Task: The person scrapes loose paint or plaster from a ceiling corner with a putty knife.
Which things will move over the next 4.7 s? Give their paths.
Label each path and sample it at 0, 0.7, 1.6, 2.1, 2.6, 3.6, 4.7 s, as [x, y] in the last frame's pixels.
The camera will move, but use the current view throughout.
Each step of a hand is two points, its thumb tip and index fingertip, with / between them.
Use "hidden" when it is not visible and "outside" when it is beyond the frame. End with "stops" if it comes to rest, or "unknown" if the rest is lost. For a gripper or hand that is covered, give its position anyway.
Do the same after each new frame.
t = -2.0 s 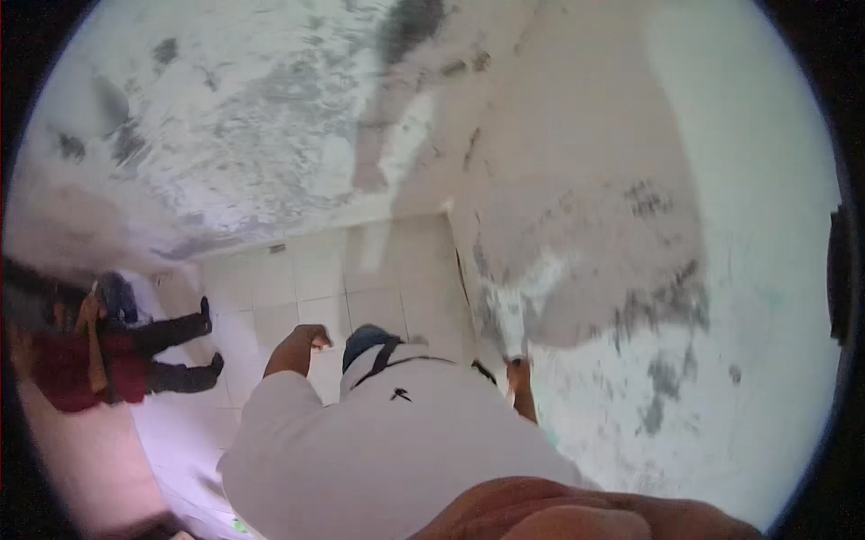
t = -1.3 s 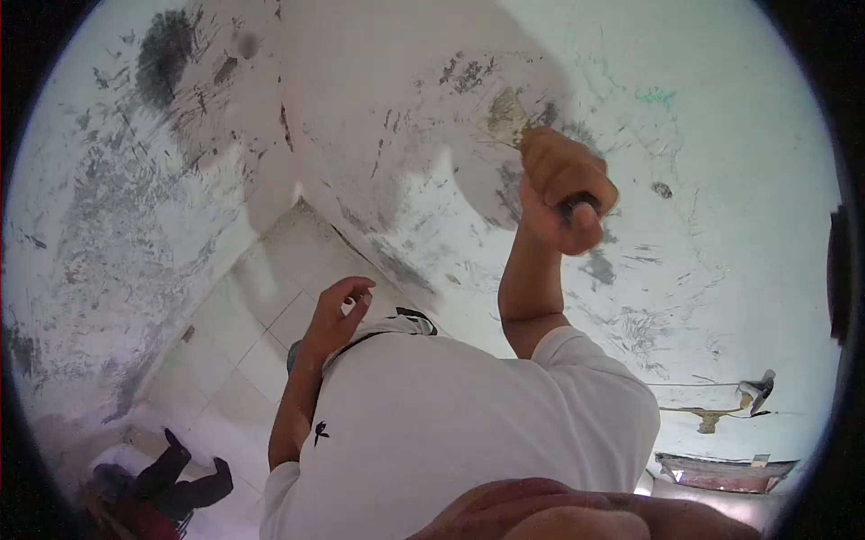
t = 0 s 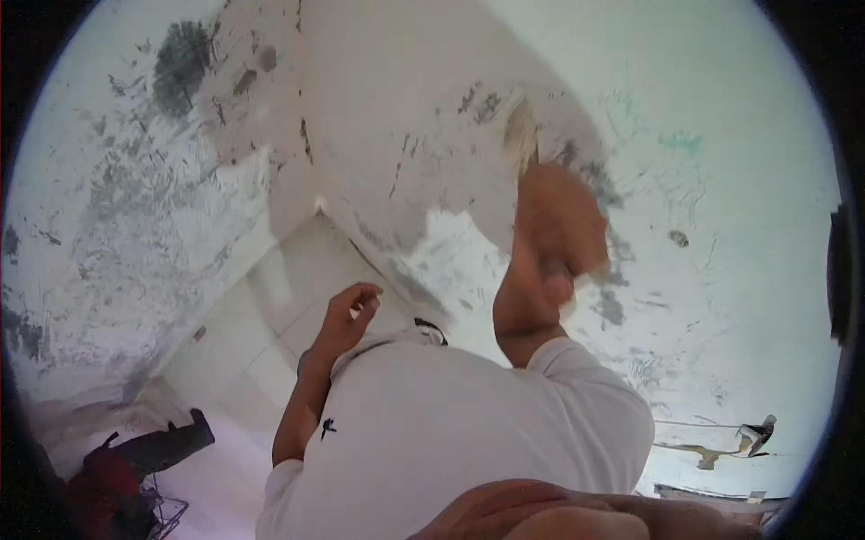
putty knife with black handle: [528, 162] [522, 157] [538, 140] [521, 141] [505, 154] [527, 163] [523, 159]
right hand: [509, 202]/[503, 182] [480, 163]/[496, 171] [521, 177]/[523, 174] [536, 196]/[528, 182] [489, 209]/[503, 199] [464, 191]/[482, 178] [507, 215]/[506, 203]

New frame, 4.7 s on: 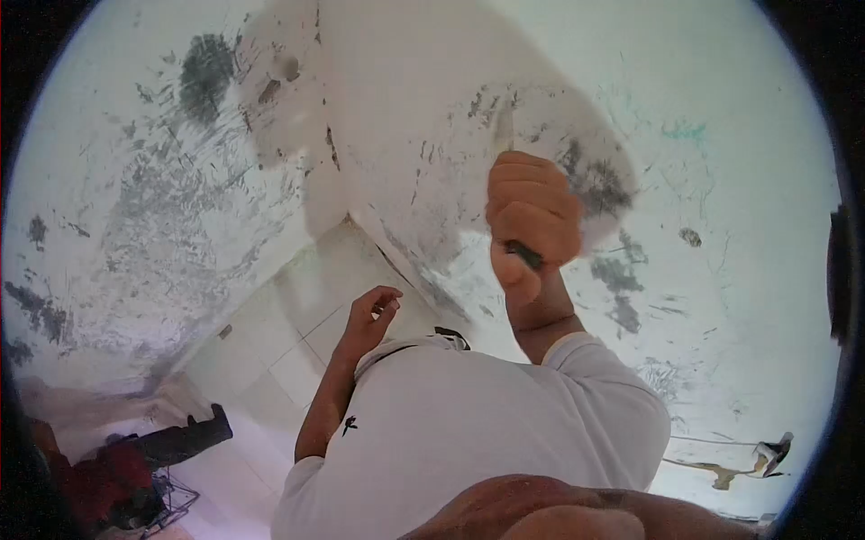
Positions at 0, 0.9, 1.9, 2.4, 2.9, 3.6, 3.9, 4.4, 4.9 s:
putty knife with black handle: [507, 151] [512, 143] [478, 159] [496, 142] [507, 131] [484, 148] [460, 124] [501, 131] [488, 129]
left hand: [394, 303]/[398, 297] [396, 302]/[399, 296] [388, 295]/[391, 289] [387, 297]/[391, 291] [381, 305]/[384, 300] [381, 306]/[384, 300] [382, 293]/[385, 286] stops
right hand: [486, 205]/[497, 197] [486, 190]/[502, 189] [462, 199]/[483, 182] [499, 223]/[508, 211] [479, 175]/[491, 176] [470, 160]/[487, 167] [469, 200]/[481, 188] [494, 199]/[501, 198] [429, 145]/[456, 138]

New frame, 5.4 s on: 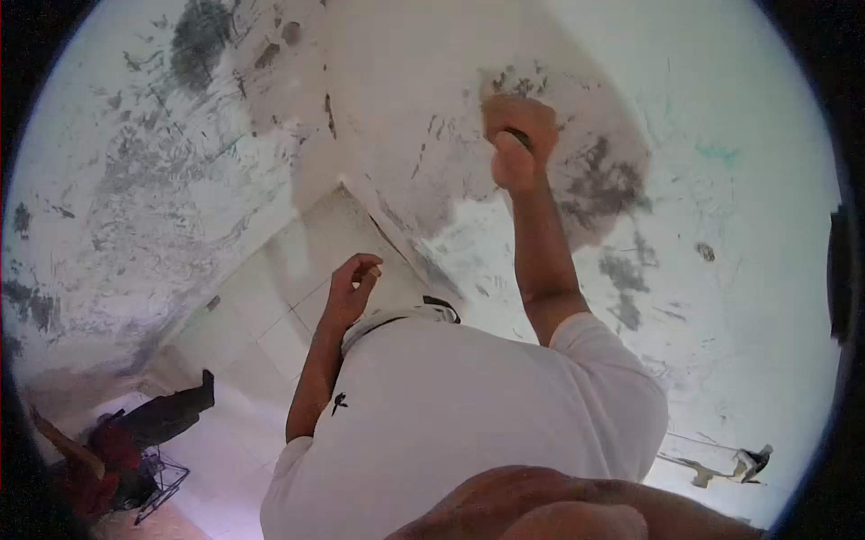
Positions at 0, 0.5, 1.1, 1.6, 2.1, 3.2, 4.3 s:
putty knife with black handle: [500, 108] [491, 138] [484, 140] [409, 244] [429, 365] [412, 253] [526, 124]
left hand: [379, 289]/[382, 283] [377, 270]/[380, 263] [386, 284]/[390, 277] [342, 322]/[343, 312] [270, 424]/[269, 424] [401, 272]/[422, 262] [517, 145]/[538, 176]
right hand: [495, 131]/[504, 137] [480, 137]/[494, 138] [468, 167]/[489, 159] [394, 257]/[417, 257] [415, 366]/[424, 366] [413, 304]/[435, 268] [517, 157]/[531, 135]

